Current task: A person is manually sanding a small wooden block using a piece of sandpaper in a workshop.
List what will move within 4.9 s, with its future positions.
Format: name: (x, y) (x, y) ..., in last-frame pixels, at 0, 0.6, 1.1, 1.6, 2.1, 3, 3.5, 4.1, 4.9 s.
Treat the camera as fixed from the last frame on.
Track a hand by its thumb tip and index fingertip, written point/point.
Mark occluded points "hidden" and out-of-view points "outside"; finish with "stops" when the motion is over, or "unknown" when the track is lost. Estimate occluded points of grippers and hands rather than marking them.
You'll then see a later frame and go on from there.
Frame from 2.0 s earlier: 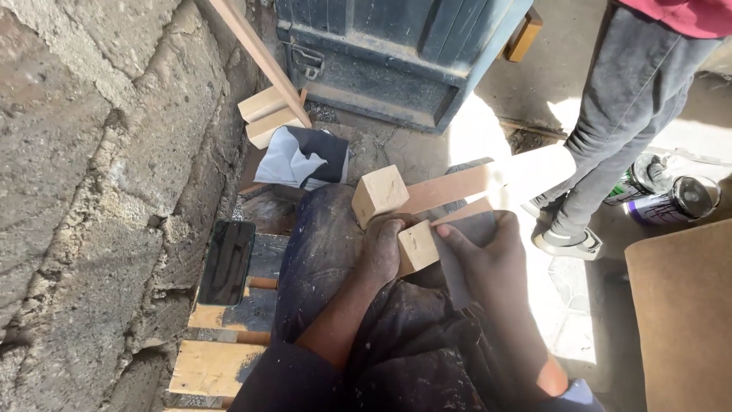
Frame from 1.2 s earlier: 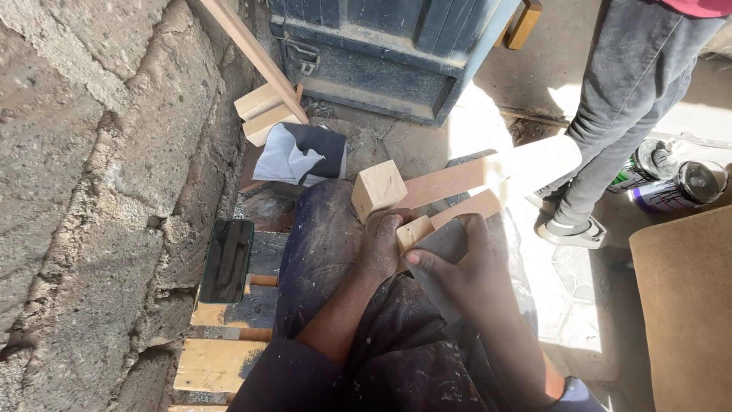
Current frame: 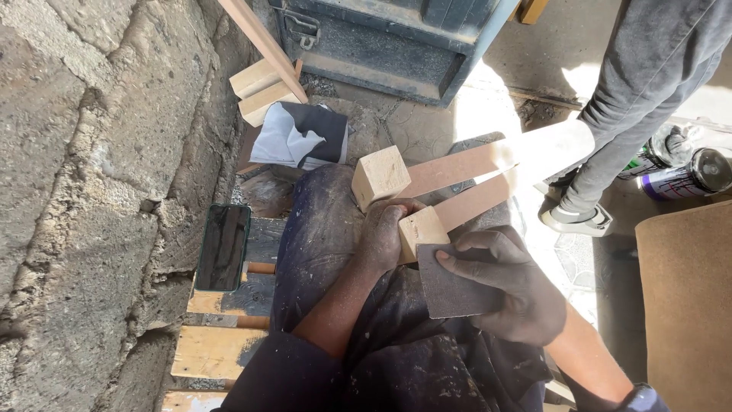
forked wooden piece with two block feet: (460, 171) (459, 165) (463, 166) (463, 164) (463, 167) (474, 169) (486, 174) (492, 173) (481, 175)
folded dark grey sandpaper: (457, 280) (451, 275) (451, 280) (469, 272) (429, 296) (499, 265) (494, 300) (510, 280) (448, 259)
left hand: (405, 210)/(429, 220) (405, 208)/(429, 216) (408, 209)/(431, 220) (404, 209)/(428, 219) (410, 214)/(430, 224) (448, 221)/(434, 204) (444, 233)/(427, 212) (421, 216)/(434, 208) (413, 208)/(416, 209)
right hand: (462, 304)/(443, 259) (458, 309)/(434, 254) (461, 308)/(434, 261) (478, 298)/(454, 254) (447, 321)/(412, 273) (500, 260)/(519, 215) (499, 276)/(466, 241) (523, 283)/(488, 213) (435, 267)/(418, 254)

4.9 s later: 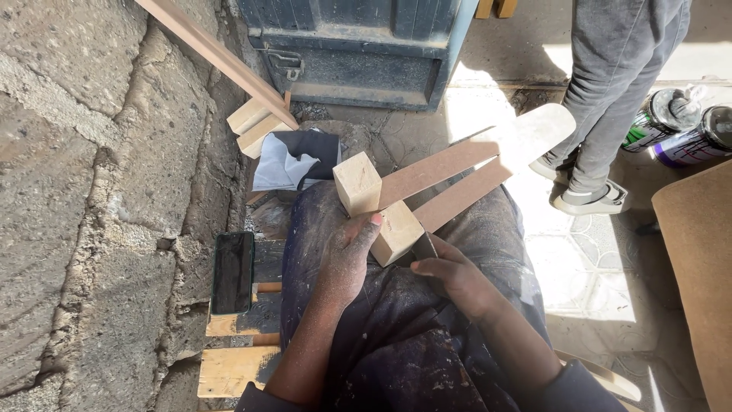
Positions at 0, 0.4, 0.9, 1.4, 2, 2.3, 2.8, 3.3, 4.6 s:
folded dark grey sandpaper: (427, 253) (426, 241) (423, 250) (423, 220) (431, 219) (412, 202) (398, 202) (390, 209) (384, 209)
left hand: (379, 210)/(390, 211) (380, 218)/(393, 204) (383, 215)/(388, 217) (384, 213)/(390, 202) (385, 215)/(385, 219) (419, 248)/(365, 213) (416, 255)/(351, 212) (415, 249)/(404, 222) (411, 247)/(404, 237)
right hand: (414, 263)/(400, 253) (423, 278)/(398, 252) (419, 272)/(399, 254) (435, 258)/(403, 215) (426, 236)/(398, 206) (417, 220)/(385, 203) (402, 202)/(387, 206) (395, 221)/(377, 221) (394, 218)/(382, 225)

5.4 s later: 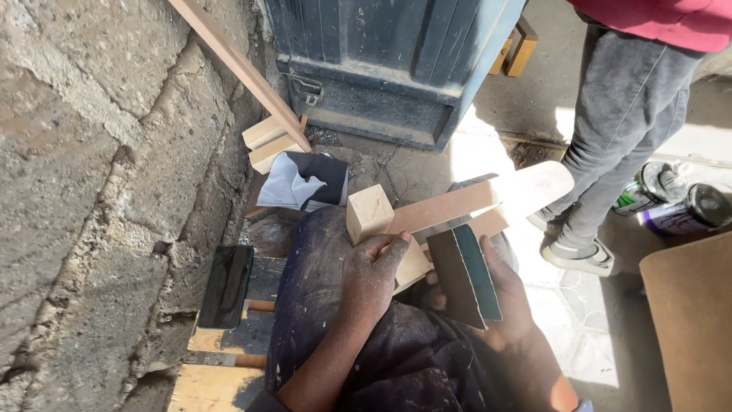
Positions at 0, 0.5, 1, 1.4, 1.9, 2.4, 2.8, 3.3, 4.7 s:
forked wooden piece with two block feet: (450, 208) (440, 213) (433, 212) (428, 209) (433, 207) (431, 206) (434, 203) (438, 205) (441, 217)
folded dark grey sandpaper: (462, 276) (468, 292) (462, 275) (442, 252) (459, 278) (461, 283) (450, 275) (471, 296) (457, 312)
left hand: (405, 235)/(407, 255) (407, 242)/(417, 243) (427, 283)/(401, 233) (423, 277)/(401, 243) (424, 277)/(406, 244) (428, 278)/(403, 244) (423, 280)/(403, 244) (427, 279)/(405, 247) (397, 258)/(408, 242)
right hand: (485, 236)/(434, 240) (483, 290)/(460, 263) (440, 259)/(458, 240) (411, 238)/(452, 230) (429, 261)/(473, 260) (430, 271)/(473, 266) (421, 259)/(458, 247) (451, 285)/(479, 273) (459, 281)/(455, 270)

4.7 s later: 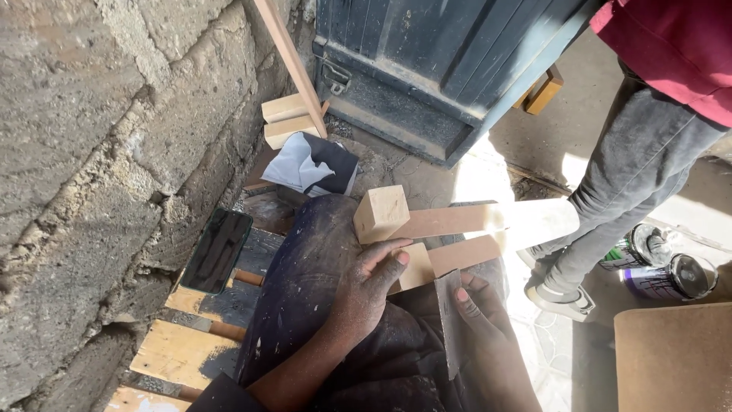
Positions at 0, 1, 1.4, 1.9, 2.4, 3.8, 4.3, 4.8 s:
forked wooden piece with two block feet: (454, 224) (439, 217) (439, 215) (447, 210) (445, 210) (451, 216) (449, 214) (471, 240)
folded dark grey sandpaper: (451, 320) (445, 287) (449, 271) (432, 255) (454, 285) (445, 250) (410, 262) (411, 265)
left hand: (404, 255)/(414, 243) (417, 285)/(408, 244) (416, 282)/(406, 243) (419, 285)/(408, 248) (419, 284)/(407, 241) (407, 285)/(392, 237) (393, 268)/(383, 220) (392, 273)/(391, 225)
right hand: (459, 289)/(455, 279) (415, 261)/(454, 262) (417, 256)/(453, 247) (407, 243)/(441, 228) (448, 261)/(463, 246) (430, 284)/(426, 255) (400, 286)/(400, 286) (395, 289)/(382, 261)

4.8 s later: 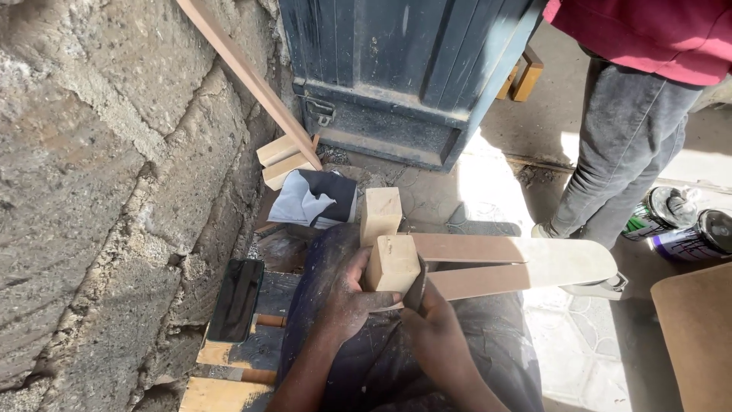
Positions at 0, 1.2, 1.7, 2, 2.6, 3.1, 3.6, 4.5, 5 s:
forked wooden piece with two block feet: (469, 252) (462, 255) (448, 258) (446, 255) (443, 255) (451, 252) (447, 254) (455, 249) (462, 253)
folded dark grey sandpaper: (415, 287) (432, 294) (427, 304) (421, 317) (394, 297) (451, 306) (445, 300) (430, 307) (425, 308)
left hand: (399, 298)/(392, 251) (400, 263)/(408, 248) (394, 275)/(390, 261) (419, 297)/(395, 256) (404, 281)/(395, 275) (412, 300)/(399, 272) (382, 275)/(405, 283) (391, 263)/(414, 283) (393, 268)/(408, 292)
right hand: (404, 314)/(388, 288) (432, 298)/(427, 260) (413, 333)/(415, 276) (406, 349)/(412, 284) (376, 319)/(391, 266) (433, 329)/(453, 262) (432, 296)/(439, 268) (404, 279)/(435, 270) (400, 280)/(432, 273)

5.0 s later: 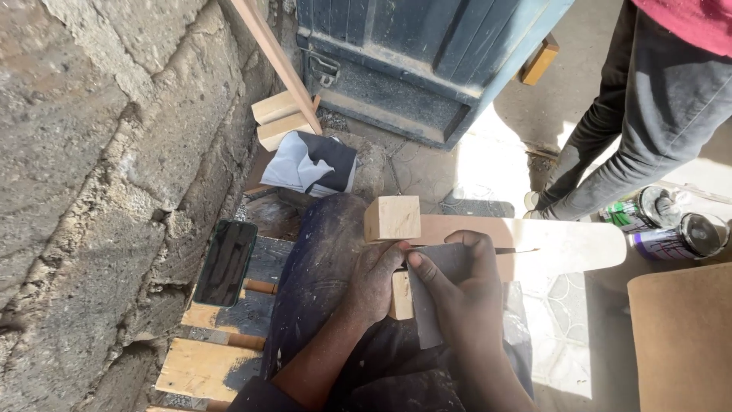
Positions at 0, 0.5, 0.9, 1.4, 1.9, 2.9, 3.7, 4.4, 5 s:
folded dark grey sandpaper: (437, 286) (438, 287) (436, 295) (455, 336) (455, 308) (461, 333) (453, 341) (478, 328) (453, 294)
left hand: (404, 241)/(416, 267) (410, 252)/(427, 266) (412, 247)/(404, 276) (412, 250)/(427, 280) (418, 258)/(421, 285) (410, 250)/(425, 275) (403, 244)/(420, 269) (410, 236)/(419, 237) (409, 273)/(405, 241)
right hand: (414, 255)/(447, 250) (415, 256)/(447, 249) (415, 269)/(445, 261) (429, 308)/(457, 299) (433, 278)/(463, 269) (437, 301)/(470, 294) (433, 308)/(455, 296) (504, 288)/(450, 272) (448, 286)/(433, 260)

